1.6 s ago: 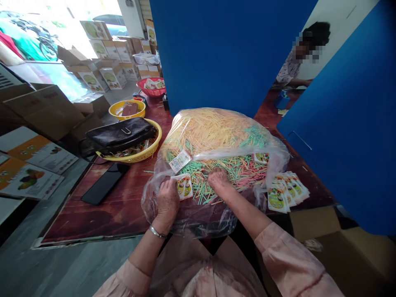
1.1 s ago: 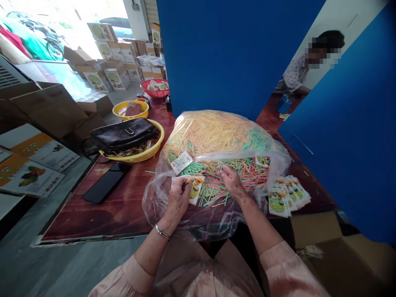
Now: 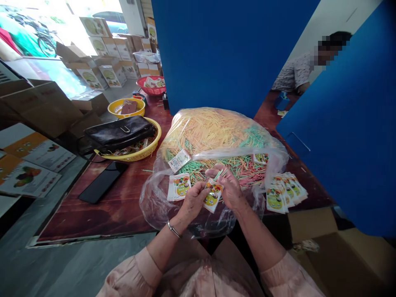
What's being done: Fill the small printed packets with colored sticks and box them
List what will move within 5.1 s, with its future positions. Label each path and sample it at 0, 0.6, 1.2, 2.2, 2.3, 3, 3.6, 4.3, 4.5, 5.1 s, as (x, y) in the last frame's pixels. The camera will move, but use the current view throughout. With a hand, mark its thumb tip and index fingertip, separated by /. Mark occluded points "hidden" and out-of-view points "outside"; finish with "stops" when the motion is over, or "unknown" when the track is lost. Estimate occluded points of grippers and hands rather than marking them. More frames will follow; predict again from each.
small printed packet: (212, 197) (218, 199) (275, 197) (278, 200) stops
small printed packet: (181, 186) (181, 186) (181, 186) (181, 187) (182, 187) (187, 183) (205, 192) (209, 197) stops
bunch of colored sticks: hidden hidden hidden hidden (210, 174) (218, 170) (218, 165) (215, 175) (216, 176) (211, 181)
left hand: (211, 190)/(210, 192) (214, 189)/(212, 188) (181, 184)/(180, 182) (177, 186)/(175, 185) (176, 186)/(175, 186) (182, 180)/(182, 181) (203, 186)/(203, 187) (206, 190)/(206, 194) (205, 190)/(204, 196) (206, 188)/(205, 188)
right hand: (220, 176)/(217, 168) (214, 188)/(214, 172) (278, 189)/(274, 184) (208, 181)/(207, 180) (208, 180)/(207, 180) (216, 169)/(214, 169) (218, 166)/(215, 165) (218, 173)/(215, 173) (218, 172)/(216, 171) (212, 180)/(210, 165)

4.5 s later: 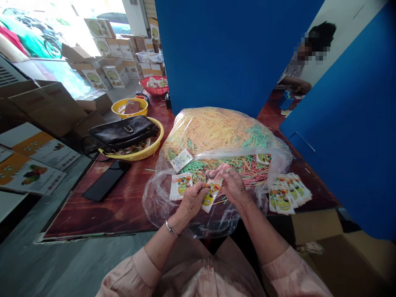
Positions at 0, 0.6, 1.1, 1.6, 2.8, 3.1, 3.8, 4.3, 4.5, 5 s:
small printed packet: (211, 196) (209, 197) (228, 188) (277, 191) (277, 200) stops
small printed packet: (183, 186) (183, 186) (183, 186) (183, 186) (184, 186) (185, 186) (187, 179) (204, 186) (210, 191) (212, 193)
bunch of colored sticks: hidden hidden hidden hidden hidden (217, 178) (219, 175) (226, 169) (230, 164) (224, 165)
left hand: (207, 190)/(207, 196) (208, 188)/(207, 187) (210, 186)/(209, 186) (178, 184)/(177, 184) (176, 183)/(178, 181) (175, 183)/(178, 178) (184, 177)/(184, 175) (203, 184)/(202, 190) (207, 186)/(204, 191) (210, 189)/(208, 193)
right hand: (221, 172)/(218, 171) (214, 179)/(212, 165) (233, 184)/(230, 180) (272, 188)/(274, 181) (212, 184)/(211, 185) (215, 182)/(212, 181) (217, 177)/(215, 179) (224, 166)/(222, 167) (231, 161)/(231, 161) (222, 166)/(219, 167)

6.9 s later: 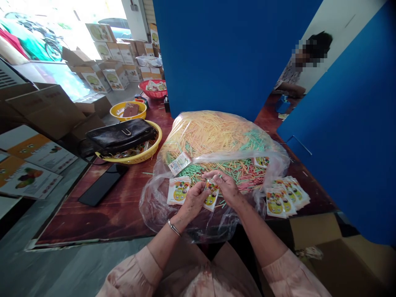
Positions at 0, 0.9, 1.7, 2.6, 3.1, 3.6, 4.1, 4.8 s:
small printed packet: (211, 196) (239, 193) (272, 204) stops
small printed packet: (179, 191) (179, 191) (179, 191) (179, 191) (180, 190) (187, 193) (197, 197) (205, 200)
bunch of colored sticks: hidden hidden hidden hidden hidden (219, 177) (219, 175) (233, 167)
left hand: (213, 191)/(209, 192) (210, 193)/(207, 190) (163, 178)/(163, 180) (178, 194)/(174, 192) (170, 191)/(171, 190) unknown
right hand: (216, 176)/(209, 175) (246, 188)/(241, 186) (229, 193)/(225, 189) (219, 183)/(216, 182) (221, 185)/(215, 179) (216, 181)/(215, 180) (216, 177)/(212, 178) (228, 170)/(228, 169)

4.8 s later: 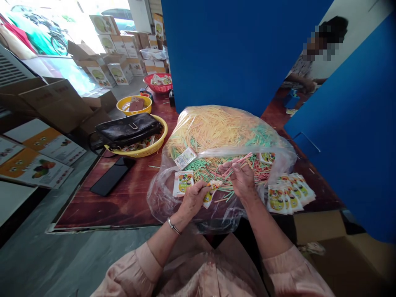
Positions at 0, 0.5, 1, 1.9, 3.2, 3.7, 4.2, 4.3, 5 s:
small printed packet: (210, 193) (214, 192) (215, 196) (216, 193) (276, 196) stops
small printed packet: (184, 183) (184, 183) (184, 183) (184, 183) (184, 183) (184, 183) (187, 182) (187, 182) (193, 180)
bunch of colored sticks: (238, 162) (235, 164) (226, 172) hidden hidden hidden hidden hidden hidden
left hand: (210, 189)/(206, 195) (215, 190)/(213, 195) (214, 191)/(211, 194) (215, 188)/(212, 188) (193, 187)/(192, 184) (185, 184)/(177, 182) (179, 184)/(180, 183) (179, 183)/(180, 182) (189, 179)/(189, 180)
right hand: (233, 165)/(233, 163) (229, 168)/(229, 168) (224, 172)/(221, 172) (225, 172)/(218, 174) (273, 195)/(275, 189) (215, 186)/(215, 172) (218, 180)/(215, 178) (216, 180)/(214, 179) (222, 180)/(217, 179)

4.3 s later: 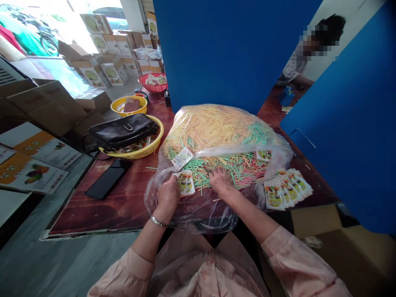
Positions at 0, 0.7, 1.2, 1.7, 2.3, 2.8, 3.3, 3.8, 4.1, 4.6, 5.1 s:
small printed packet: (185, 182) (191, 180) (200, 186) (211, 191) (210, 193) (212, 195) (212, 194) (212, 194) (211, 193) (212, 184) (273, 193)
bunch of colored sticks: hidden (220, 173) (226, 167) (228, 169) (229, 168) (231, 168) (216, 176) hidden hidden hidden hidden
left hand: (177, 184)/(178, 183) (187, 179)/(187, 180) (197, 184)/(194, 189) (206, 187)/(202, 194) (206, 188)/(205, 193) (212, 189)/(210, 195) (210, 189)/(210, 191) (213, 190)/(212, 189) (210, 186)/(210, 186) (212, 183)/(209, 181) (189, 185)/(186, 184)
right hand: (213, 179)/(212, 178) (220, 179)/(215, 178) (224, 168)/(221, 170) (224, 169)/(221, 171) (224, 169)/(221, 170) (223, 170)/(220, 171) (223, 171)/(214, 169) (214, 175)/(208, 166) (213, 182)/(207, 171) (213, 181)/(211, 177) (279, 186)/(282, 181)

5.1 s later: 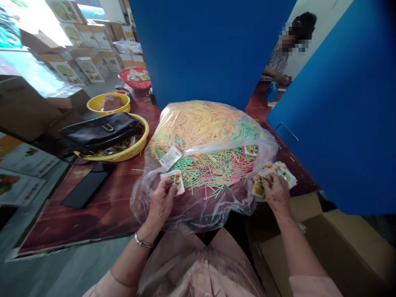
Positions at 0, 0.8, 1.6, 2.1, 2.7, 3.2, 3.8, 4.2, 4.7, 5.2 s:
small printed packet: (174, 183) (174, 183) (174, 183) (174, 183) (174, 183) (174, 183) (174, 183) (174, 183) (199, 195) (186, 196)
left hand: (176, 186)/(174, 185) (169, 186)/(164, 182) (166, 179)/(166, 180) (175, 160)/(170, 147) (169, 156)/(168, 145) (171, 159)/(168, 148) (172, 163)/(169, 152) (173, 166)/(170, 160) (195, 198)/(194, 186) (180, 195)/(182, 189)
right hand: (265, 179)/(268, 174) (206, 170)/(203, 171) (181, 162)/(180, 159) (187, 156)/(182, 148) (170, 167)/(170, 158) (176, 165)/(173, 163) (191, 172)/(184, 170) (200, 175)/(190, 172) (210, 178)/(203, 169) (192, 194)/(185, 186)

